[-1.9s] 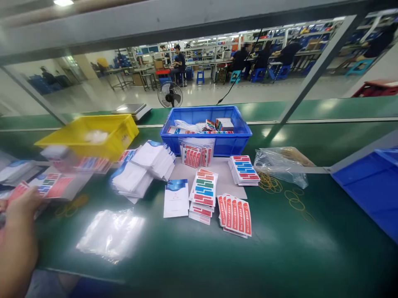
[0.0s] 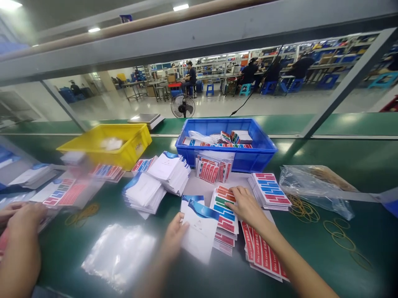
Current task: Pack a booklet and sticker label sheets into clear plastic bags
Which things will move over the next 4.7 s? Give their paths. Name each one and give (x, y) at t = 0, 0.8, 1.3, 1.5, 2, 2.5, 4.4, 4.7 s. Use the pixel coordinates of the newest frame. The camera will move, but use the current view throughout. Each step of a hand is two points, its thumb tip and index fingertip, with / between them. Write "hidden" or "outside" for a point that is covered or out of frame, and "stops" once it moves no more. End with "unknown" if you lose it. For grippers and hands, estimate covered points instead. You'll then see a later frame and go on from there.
white and blue booklet: (199, 231) (193, 225) hidden hidden hidden hidden hidden hidden
multicolored sticker sheet: (225, 209) (229, 209) (207, 238) (207, 243) (208, 242) (210, 243) hidden (218, 247)
red label sheet: (267, 252) (267, 252) (267, 252) (267, 252) (267, 252) (267, 252) (271, 249) (270, 238)
left hand: (190, 221)/(190, 222) (183, 215)/(185, 216) (204, 232)/(204, 226) (204, 234)/(202, 227) (209, 237)/(198, 223) (212, 237)/(200, 225) unknown
right hand: (228, 201)/(230, 195) (238, 191)/(239, 193) (215, 217)/(212, 216) (242, 226)/(242, 215) (302, 249)/(299, 241) (295, 246)/(292, 245) (280, 259)/(261, 236) (274, 260)/(268, 231)

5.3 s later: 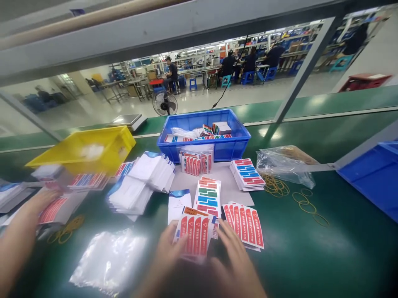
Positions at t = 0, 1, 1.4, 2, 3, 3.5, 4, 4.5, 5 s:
red label sheet: (194, 235) (186, 245) (191, 250) (204, 263) hidden hidden (196, 255) (197, 262) (198, 260)
clear plastic bag: (109, 262) (109, 262) (109, 262) (109, 262) (109, 262) (110, 257) (178, 233) (185, 244) (185, 242)
left hand: (188, 232)/(189, 226) (175, 251)/(176, 258) (181, 255)/(179, 265) (193, 267)/(192, 272) (127, 276)/(125, 285) (126, 254)/(134, 257) (192, 261)/(194, 252) (193, 265)/(192, 273) (199, 270)/(198, 274)
right hand: (215, 256)/(214, 228) outside/(199, 278) outside (213, 261)/(212, 235) unknown

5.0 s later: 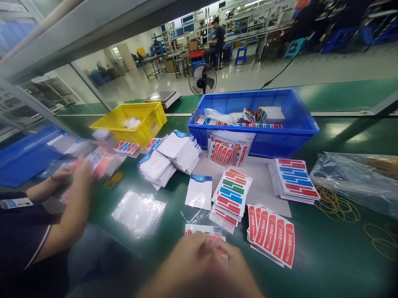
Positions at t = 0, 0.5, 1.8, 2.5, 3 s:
clear plastic bag: (199, 225) (203, 226) (204, 227) (202, 233) (189, 237)
left hand: (209, 255)/(207, 257) (206, 251)/(208, 257) (204, 248)/(204, 257) (199, 254)/(203, 260) (206, 258)/(206, 264)
right hand: (210, 246)/(209, 257) (208, 246)/(205, 254) (209, 250)/(210, 266) (215, 248)/(216, 260) (213, 248)/(214, 262)

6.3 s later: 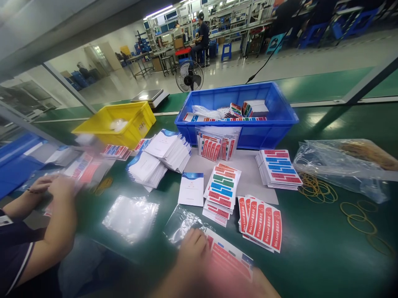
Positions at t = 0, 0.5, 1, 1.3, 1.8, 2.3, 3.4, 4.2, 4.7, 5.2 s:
red label sheet: hidden (216, 253) (198, 238) (206, 245) (205, 239) (215, 254) (212, 252) (216, 158) (211, 147) (213, 147)
clear plastic bag: (186, 229) (185, 229) (202, 239) (207, 241) (206, 237) (215, 251) (212, 249) (217, 155) (214, 144) (215, 144)
left hand: (206, 240)/(208, 248) (205, 245)/(208, 252) (221, 259)/(224, 264) (212, 229)/(216, 212) (200, 214)/(197, 219) (208, 228)/(203, 234) (210, 232)/(207, 236) (181, 195)/(186, 190) (187, 195)/(190, 195) (172, 184)/(176, 187)

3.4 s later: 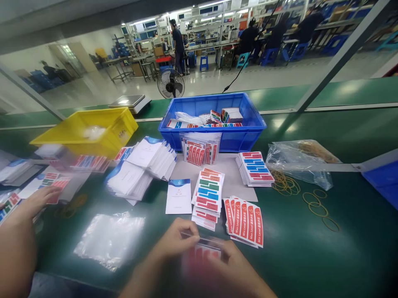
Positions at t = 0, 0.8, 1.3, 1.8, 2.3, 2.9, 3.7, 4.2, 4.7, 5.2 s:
red label sheet: (203, 260) (200, 164) (195, 152) stops
clear plastic bag: (203, 257) (200, 161) (197, 149) stops
white and blue booklet: (178, 196) (178, 196) (178, 196) (173, 197) (175, 201) (171, 201) (184, 205) hidden hidden hidden
multicolored sticker sheet: (208, 190) (208, 190) (208, 190) (208, 190) (208, 190) (208, 190) (194, 189) (180, 204) (187, 208) (192, 211)
left hand: (200, 239)/(197, 245) (169, 205)/(174, 199) (175, 205)/(178, 204) (158, 195)/(163, 196) (166, 198)/(173, 201) (160, 196)/(166, 191) (169, 197)/(175, 194) (174, 203)/(177, 195) (181, 207)/(183, 198) (186, 210)/(187, 199)
right hand: (207, 254)/(207, 260) (207, 160)/(209, 162) (192, 160)/(184, 145) (176, 211)/(174, 186) (176, 218)/(167, 211) (211, 211)/(210, 198) (212, 215)/(197, 201) (235, 234)/(232, 211) (251, 243)/(249, 226) (252, 240)/(244, 228)

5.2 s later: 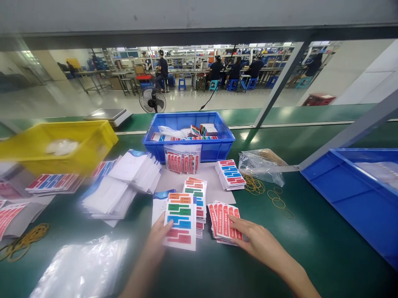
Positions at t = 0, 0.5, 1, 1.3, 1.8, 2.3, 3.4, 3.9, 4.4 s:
multicolored sticker sheet: (180, 220) (180, 220) (182, 220) (182, 221) (182, 220) (182, 220) (189, 229) hidden hidden
red label sheet: (228, 221) (228, 221) (228, 221) (228, 221) (228, 221) (228, 220) (228, 218) (221, 233) (210, 256)
left hand: (174, 219)/(174, 209) (175, 219)/(175, 209) (175, 219)/(176, 209) (174, 220)/(175, 209) (176, 219)/(176, 211) (176, 218)/(175, 210) (184, 226)/(183, 216) unknown
right hand: (234, 237)/(227, 228) (235, 238)/(229, 228) (232, 239)/(228, 225) (233, 237)/(228, 226) (234, 235)/(229, 230) (235, 234)/(229, 231) (230, 208)/(231, 201) (261, 214)/(252, 210) (219, 248)/(217, 229)

